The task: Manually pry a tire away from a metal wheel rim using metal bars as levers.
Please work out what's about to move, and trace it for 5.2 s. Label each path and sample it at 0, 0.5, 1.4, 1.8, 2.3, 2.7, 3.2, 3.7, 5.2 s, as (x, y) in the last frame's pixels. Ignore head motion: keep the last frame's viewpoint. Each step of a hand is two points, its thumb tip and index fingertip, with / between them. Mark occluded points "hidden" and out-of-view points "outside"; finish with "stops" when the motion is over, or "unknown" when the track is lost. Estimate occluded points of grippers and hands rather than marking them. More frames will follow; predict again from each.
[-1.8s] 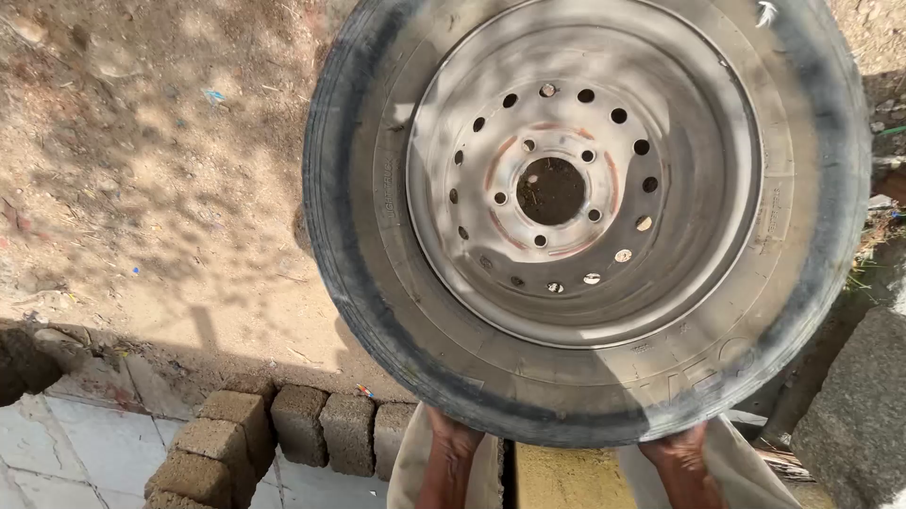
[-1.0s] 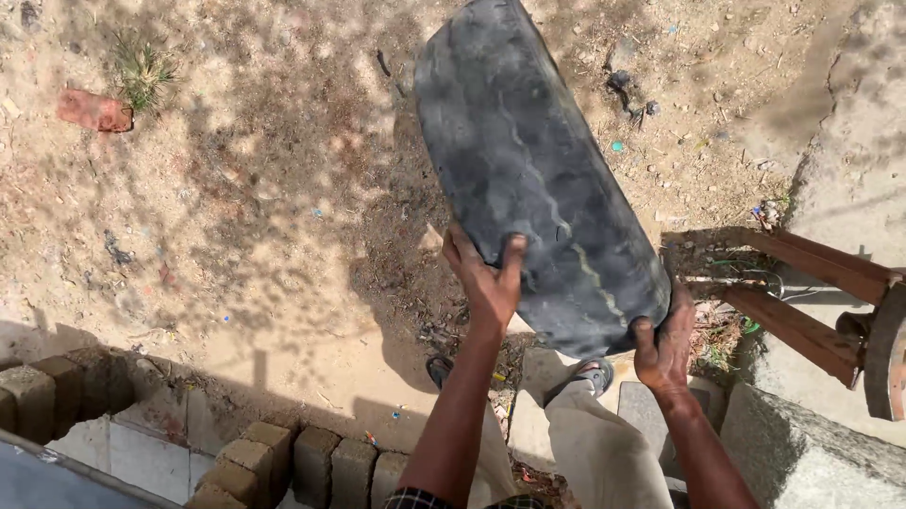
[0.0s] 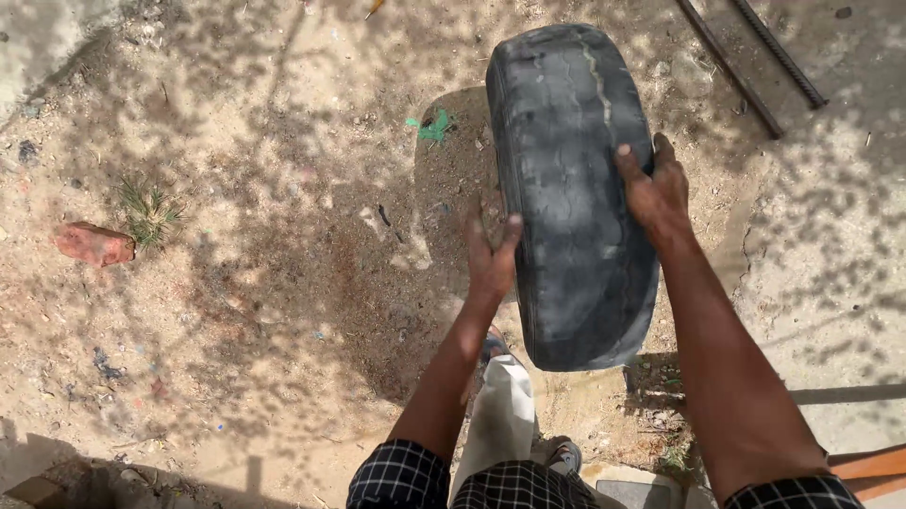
tire on white steel wheel rim: (573, 195) (598, 67) outside outside outside outside outside outside outside
left hand: (517, 214)/(474, 189) (613, 58)/(545, 57) outside outside outside outside outside outside (672, 293)/(645, 305)
right hand: (627, 144)/(673, 132) (643, 115)/(717, 75) outside outside outside outside outside outside outside

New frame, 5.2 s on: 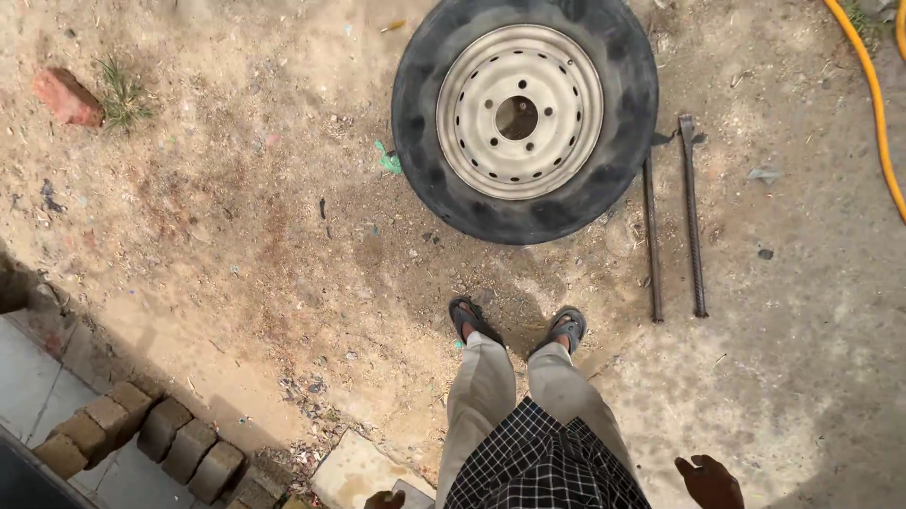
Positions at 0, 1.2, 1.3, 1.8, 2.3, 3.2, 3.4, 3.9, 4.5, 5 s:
straight ribbed metal pry bar: (653, 233) (653, 233) (653, 233) (653, 233) (653, 233) (629, 212) (648, 216) (661, 213) (706, 283) (723, 391)
ribbed metal pry bar with bent tip: (694, 216) (694, 216) (694, 216) (694, 216) (694, 216) (694, 216) (694, 216) (650, 243) (662, 327) (673, 365)
left hand: (431, 417)/(419, 411) (432, 353)/(415, 363) (463, 356)/(438, 365) (497, 392)/(480, 379) (576, 467)/(568, 469) (618, 284)/(613, 283) (617, 281)/(614, 282) (620, 265)/(615, 266) (688, 339)/(672, 347) (746, 460)/(739, 463)
right hand: (672, 458)/(691, 461) (653, 449)/(651, 440) (656, 466)/(651, 461) outside outside (632, 271)/(646, 265) (651, 267)/(663, 257) (666, 263)/(683, 262) (674, 316)/(670, 312) (687, 401)/(693, 402)

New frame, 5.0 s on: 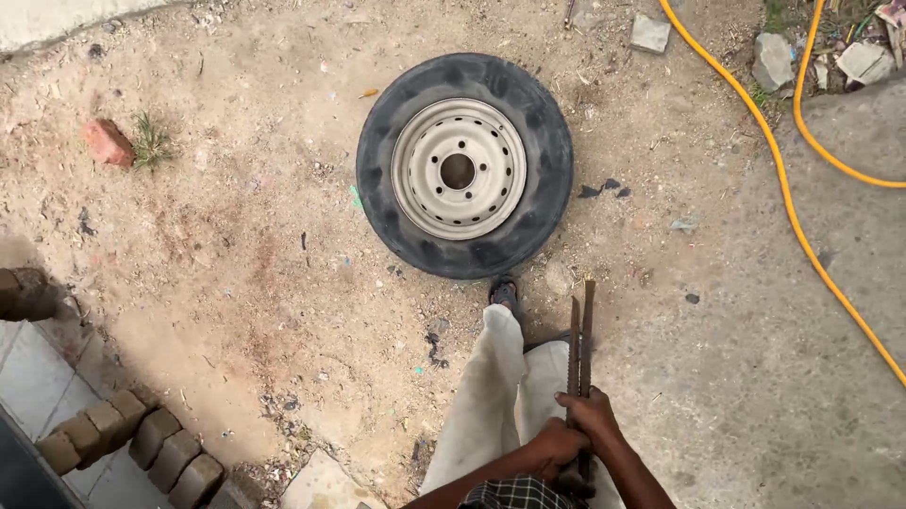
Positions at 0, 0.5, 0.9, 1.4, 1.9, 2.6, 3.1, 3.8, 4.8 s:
straight ribbed metal pry bar: (573, 385) (411, 362) (262, 358) (252, 313) (160, 229) (160, 103) (154, 5) (210, 5) outside
ribbed metal pry bar with bent tip: (586, 379) (600, 415) (581, 458) (552, 378) (575, 283) (446, 287) (387, 280) (444, 333) (334, 222)
left hand: (594, 444)/(593, 448) (417, 397)/(418, 404) (276, 394)/(273, 398) (257, 344)/(256, 352) (164, 290)/(174, 293) (147, 145)/(149, 152) (128, 57)/(126, 61) (178, 39)/(176, 48) outside
right hand: (562, 398)/(571, 401) (607, 422)/(608, 429) (590, 458)/(589, 461) (562, 386)/(559, 391) (575, 309)/(571, 317) (460, 319)/(456, 324) (390, 318)/(389, 324) (419, 353)/(417, 358) (304, 228)/(315, 244)

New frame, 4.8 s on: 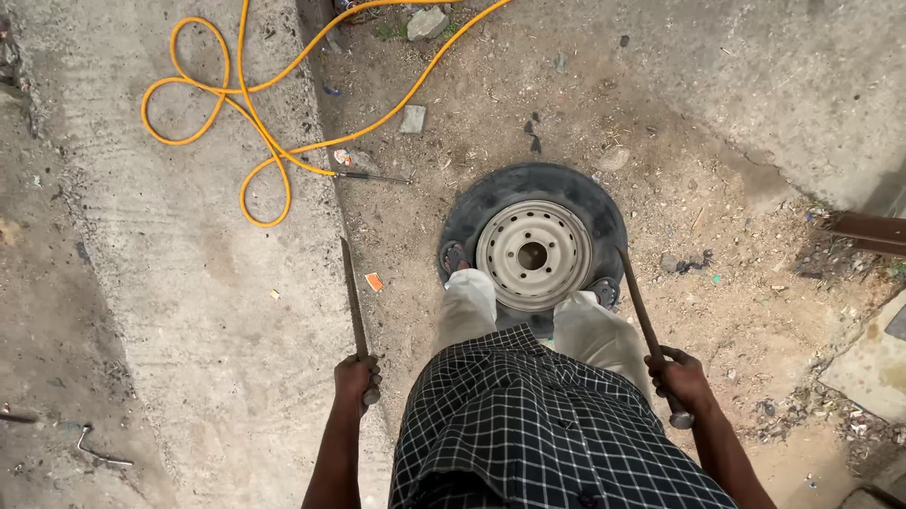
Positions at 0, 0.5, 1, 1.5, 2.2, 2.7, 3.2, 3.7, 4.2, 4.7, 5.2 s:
straight ribbed metal pry bar: (357, 320) (443, 358) (427, 366) (388, 321) (413, 361) (389, 322) (422, 364) (387, 378) (404, 353) (426, 294) (428, 173)
ribbed metal pry bar with bent tip: (650, 335) (720, 343) (726, 342) (689, 333) (733, 365) (698, 346) (755, 321) (686, 366) (681, 337) (657, 278) (610, 215)
left hand: (374, 364)/(376, 362) (463, 403)/(464, 400) (441, 398)/(440, 401) (415, 375)/(414, 375) (420, 404)/(418, 404) (413, 377)/(412, 377) (444, 416)/(440, 412) (399, 420)/(397, 420) (426, 403)/(429, 399) (436, 339)/(438, 339) (427, 224)/(429, 224)
right hand: (648, 364)/(654, 358) (721, 367)/(725, 358) (718, 358)/(720, 355) (699, 367)/(701, 357) (718, 388)/(728, 383) (709, 384)/(715, 373) (751, 356)/(765, 343) (683, 396)/(697, 389) (687, 367)/(692, 352) (663, 308)/(669, 293) (622, 246)/(616, 247)

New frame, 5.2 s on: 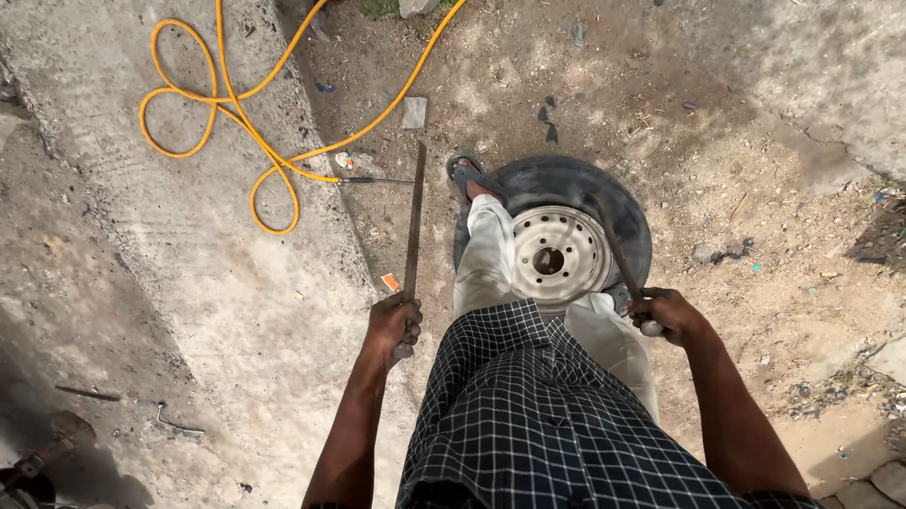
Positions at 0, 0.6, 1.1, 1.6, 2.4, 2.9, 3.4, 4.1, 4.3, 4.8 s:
straight ribbed metal pry bar: (413, 247) (513, 254) (502, 235) (485, 173) (495, 178) (495, 173) (494, 188) (504, 200) (511, 204) (517, 214)
ribbed metal pry bar with bent tip: (621, 263) (623, 246) (616, 226) (622, 222) (619, 218) (621, 216) (614, 223) (620, 233) (629, 247) (630, 252)
left hand: (415, 308)/(418, 304) (512, 292)/(514, 294) (493, 267)/(491, 259) (482, 173)/(473, 165) (495, 171)/(481, 173) (493, 172)/(488, 171) (490, 196)/(496, 199) (490, 189)/(487, 197) (498, 180)/(494, 184) (522, 201)/(515, 201)
right hand: (632, 304)/(627, 298) (640, 295)/(649, 290) (632, 266)/(646, 265) (647, 262)/(661, 260) (637, 257)/(652, 256) (637, 258)/(651, 259) (633, 270)/(645, 269) (633, 284)/(639, 275) (643, 284)/(650, 275) (650, 293)/(654, 287)

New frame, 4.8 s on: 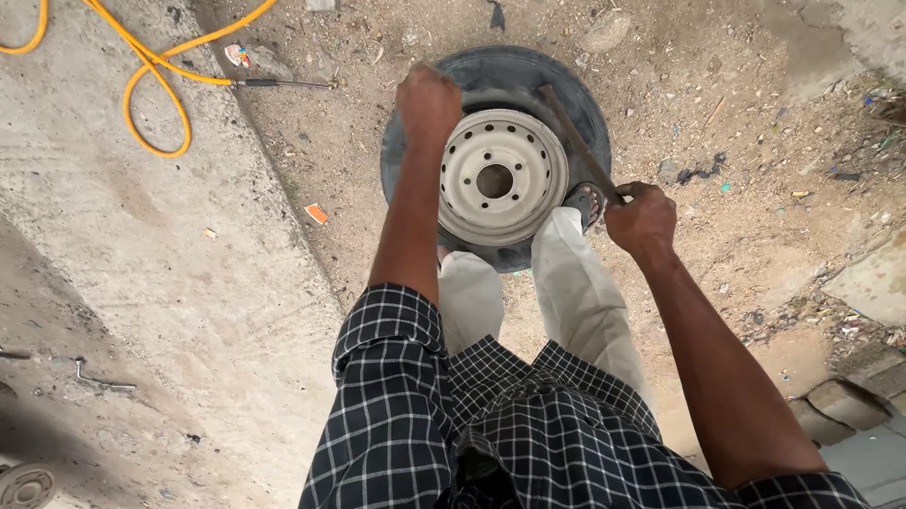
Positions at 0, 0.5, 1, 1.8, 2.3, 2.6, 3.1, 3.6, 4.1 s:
straight ribbed metal pry bar: (440, 102) (438, 138) (437, 188) (423, 189) (405, 176) (416, 170) (430, 178) (447, 182) (475, 209)
ribbed metal pry bar with bent tip: (586, 153) (568, 157) (591, 188) (504, 173) (492, 190) (509, 184) (516, 191) (522, 197) (536, 207)
left hand: (445, 82)/(437, 83) (456, 151)/(450, 145) (450, 240)/(449, 231) (449, 237)/(446, 226) (434, 222)/(428, 205) (448, 205)/(444, 192) (450, 213)/(441, 198) (473, 233)/(452, 224) (508, 293)/(486, 277)
right hand: (608, 207)/(614, 199) (598, 213)/(608, 203) (632, 251)/(642, 231) (535, 219)/(542, 227) (535, 280)/(545, 258) (555, 272)/(562, 250) (554, 272)/(561, 250) (556, 282)/(566, 257) (571, 295)/(580, 268)

